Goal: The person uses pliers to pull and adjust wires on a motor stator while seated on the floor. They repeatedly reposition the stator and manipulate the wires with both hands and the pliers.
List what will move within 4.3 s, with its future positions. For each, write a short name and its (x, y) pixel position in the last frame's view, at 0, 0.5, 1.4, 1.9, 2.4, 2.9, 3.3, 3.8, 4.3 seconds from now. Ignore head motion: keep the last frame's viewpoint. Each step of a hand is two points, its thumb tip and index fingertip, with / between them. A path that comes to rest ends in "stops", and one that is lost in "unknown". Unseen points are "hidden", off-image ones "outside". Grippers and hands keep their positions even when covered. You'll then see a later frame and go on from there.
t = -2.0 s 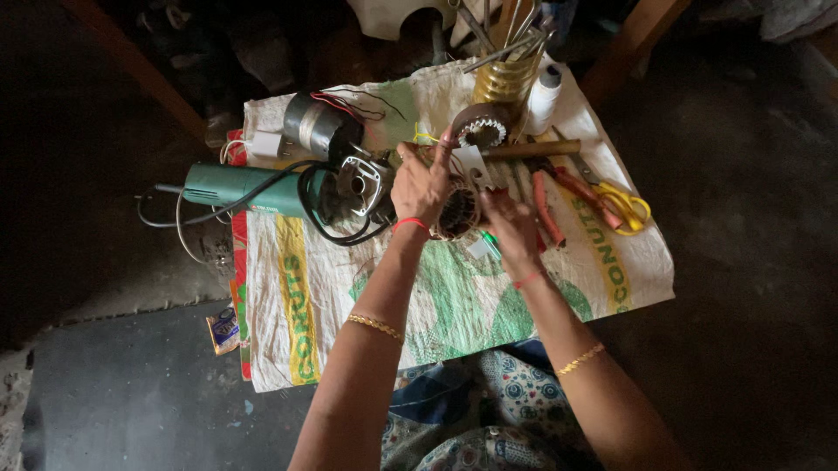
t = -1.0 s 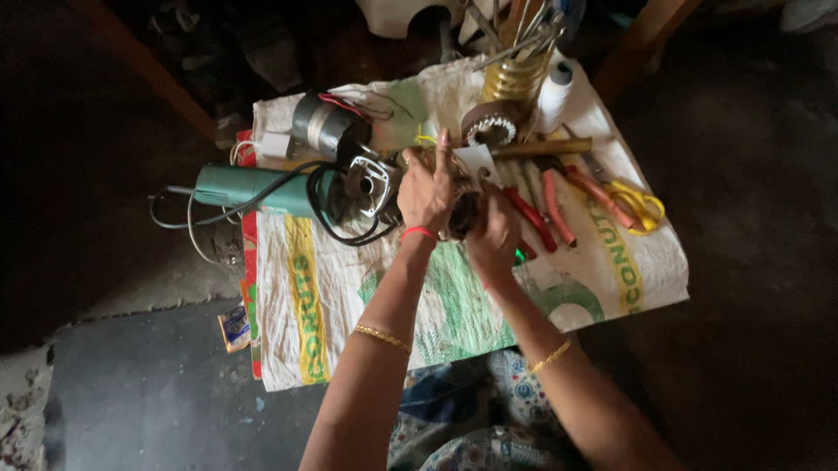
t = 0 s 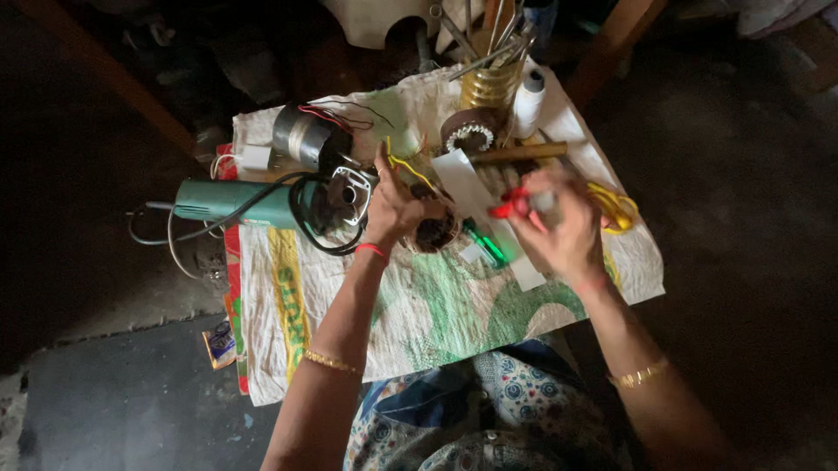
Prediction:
red-handled pliers: (521, 207) (510, 241) (486, 233) (485, 227) (486, 232) (484, 215) (488, 206) (480, 210) (474, 200)
left hand: (441, 210)/(373, 146) (432, 195)/(382, 146) (437, 196)/(385, 153) (433, 197)/(386, 154) (433, 196)/(391, 154) (434, 204)/(389, 153) (433, 204)/(392, 150) stops
right hand: (514, 208)/(533, 190) (518, 289)/(521, 255) (462, 242)/(510, 199) (467, 242)/(511, 198) (466, 244)/(513, 206) (470, 236)/(507, 184) (480, 220)/(508, 172) (473, 233)/(494, 182) (464, 222)/(482, 163)

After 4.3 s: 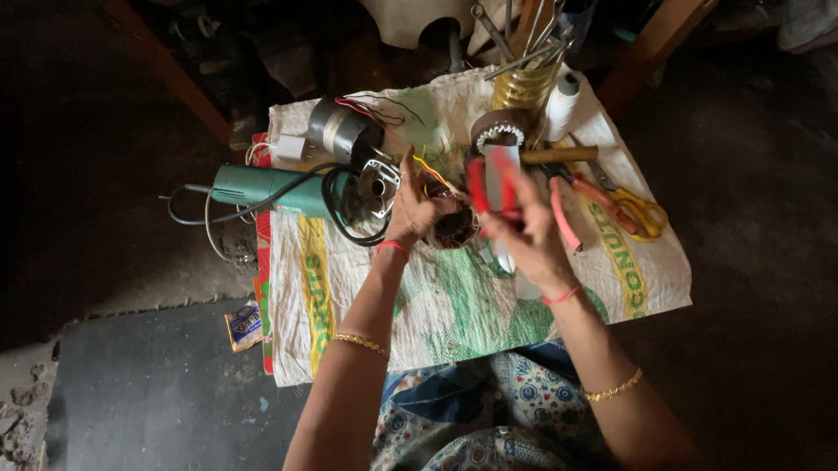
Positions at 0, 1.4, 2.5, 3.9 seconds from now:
copper-wound motor stator with lead wires: (449, 221) (451, 205) stops
red-handled pliers: (496, 198) (519, 226) (492, 226) (499, 189)
left hand: (455, 205)/(411, 142) (436, 175)/(409, 162) (443, 175)/(421, 169) (431, 208)/(439, 211)
right hand: (484, 219)/(504, 162) (502, 249)/(530, 223) (485, 253)/(503, 244) (482, 219)/(480, 211)

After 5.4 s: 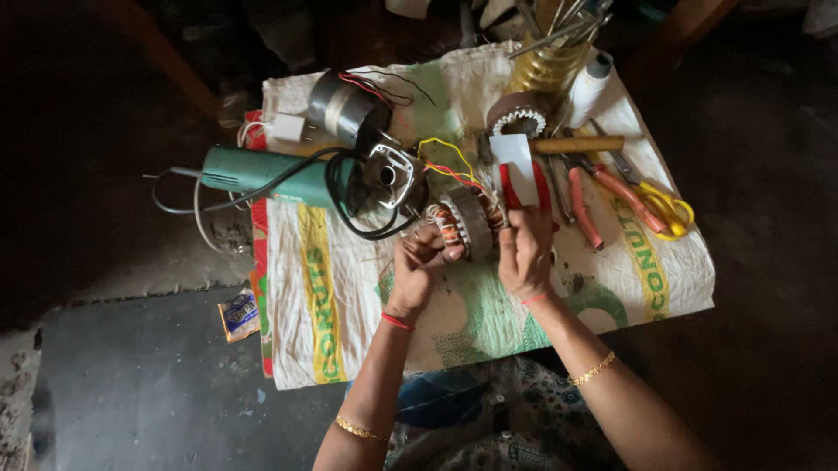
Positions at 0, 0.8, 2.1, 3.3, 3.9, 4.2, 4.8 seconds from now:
copper-wound motor stator with lead wires: (467, 222) (464, 224) (476, 241) (473, 225) (470, 225) (471, 228) (471, 233)
left hand: (459, 252)/(453, 237) (482, 255)/(427, 206) (484, 277)/(425, 203) (464, 249)/(456, 240) (458, 248)/(448, 256) (464, 250)/(449, 259) (465, 253)/(461, 251)
right hand: (507, 228)/(508, 222) (512, 220)/(511, 223) (471, 194)/(472, 213) (525, 211)/(506, 180) (503, 239)/(500, 200) (510, 221)/(505, 202) (495, 220)/(502, 212)

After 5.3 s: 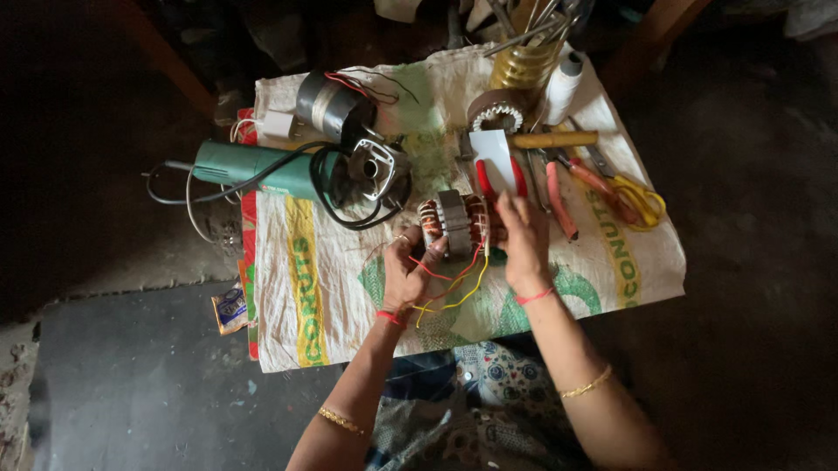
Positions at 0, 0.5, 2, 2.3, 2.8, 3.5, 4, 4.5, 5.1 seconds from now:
copper-wound motor stator with lead wires: (454, 222) (457, 213) (450, 220) (449, 221) (451, 220) (442, 214) (437, 219) (437, 213) (439, 207)
red-handled pliers: (503, 183) (503, 183) (503, 183) (503, 183) (503, 183) (503, 183) (503, 183) (499, 193) (525, 179)
left hand: (442, 242)/(434, 250) (430, 217)/(420, 236) (435, 240)/(436, 228) (435, 244)/(438, 228) (437, 245)/(439, 229) (376, 207)/(429, 189) (396, 197)/(431, 189) (392, 194)/(436, 184) (397, 191)/(436, 179)
right hand: (505, 198)/(495, 205) (491, 212)/(484, 205) (463, 222)/(474, 221) (467, 226)/(476, 227) (475, 218)/(476, 230) (441, 241)/(436, 228) (533, 202)/(556, 177) (502, 222)/(526, 194) (510, 221)/(541, 194)

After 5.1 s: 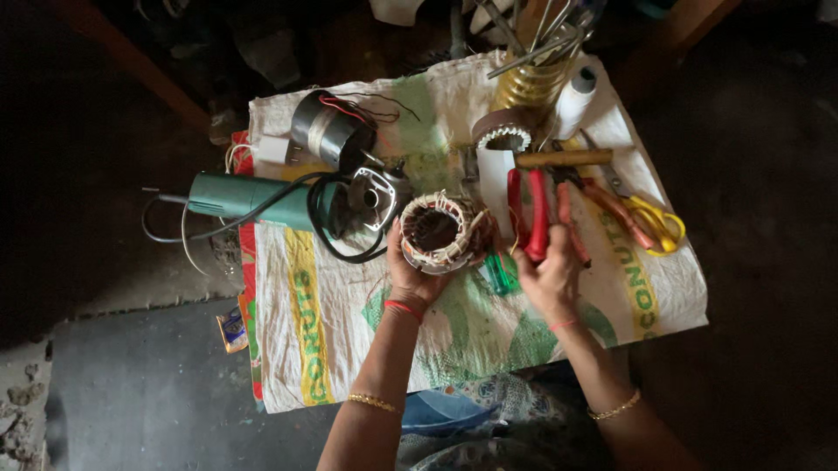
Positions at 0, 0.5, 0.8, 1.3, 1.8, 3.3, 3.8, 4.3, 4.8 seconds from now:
copper-wound motor stator with lead wires: (439, 233) (444, 230) (445, 227) (444, 228) (447, 229) (454, 240) (454, 244) (454, 241) (447, 247)
red-handled pliers: (529, 224) (559, 251) (493, 274) (468, 281) (465, 278) (422, 257) (420, 257) (415, 259) (512, 191)
left hand: (393, 218)/(434, 202) (399, 217)/(434, 201) (408, 222)/(435, 201) (409, 221)/(436, 202) (411, 222)/(438, 204) (412, 224)/(439, 213) (413, 225)/(442, 214) (415, 225)/(441, 216) (407, 226)/(440, 215)
right hand: (515, 245)/(548, 217) (522, 274)/(553, 255) (482, 299)/(514, 252) (465, 305)/(501, 252) (465, 300)/(496, 252) (461, 277)/(441, 231) (471, 270)/(441, 229) (468, 269)/(434, 229) (518, 222)/(543, 164)

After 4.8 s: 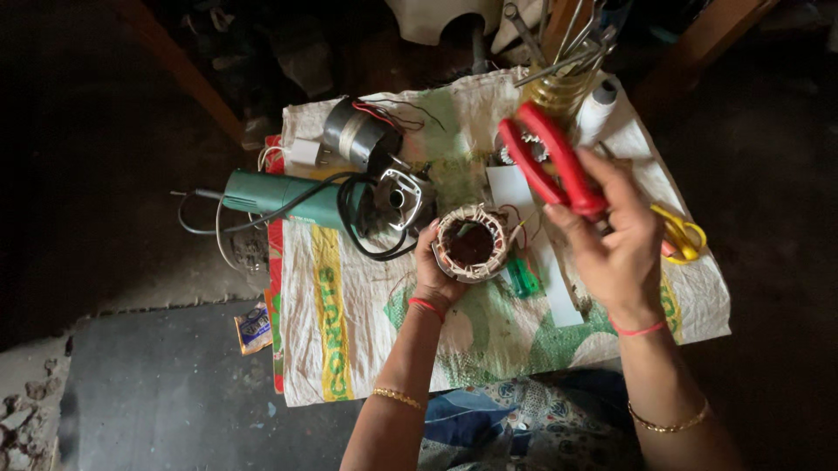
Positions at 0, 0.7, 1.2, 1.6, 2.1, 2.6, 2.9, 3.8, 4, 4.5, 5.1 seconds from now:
copper-wound motor stator with lead wires: (470, 243) (474, 240) (474, 243) (468, 245) (469, 236) (478, 218) (475, 217) (479, 215) (482, 213) (470, 219) (464, 216)
red-handled pliers: (557, 167) (509, 202) (492, 210) (598, 187) (559, 219) (554, 245) (523, 246) (499, 245) (496, 246) (576, 204) (557, 202)
left hand: (433, 221)/(466, 212) (439, 220)/(464, 211) (439, 219)/(468, 209) (434, 220)/(456, 215) (431, 215)/(462, 209) (427, 205)/(479, 195) (429, 205)/(474, 195) (435, 205)/(475, 197) (439, 206)/(474, 198) (424, 203)/(481, 195) (417, 205)/(481, 200)
right hand: (550, 210)/(577, 155) (516, 237)/(519, 187) (506, 248)/(508, 205) (606, 212)/(606, 196) (574, 240)/(574, 216) (545, 263)/(562, 243) (537, 258)/(544, 239) (517, 266)/(526, 248) (521, 266)/(525, 250) (559, 214)/(571, 216) (548, 218)/(561, 220)

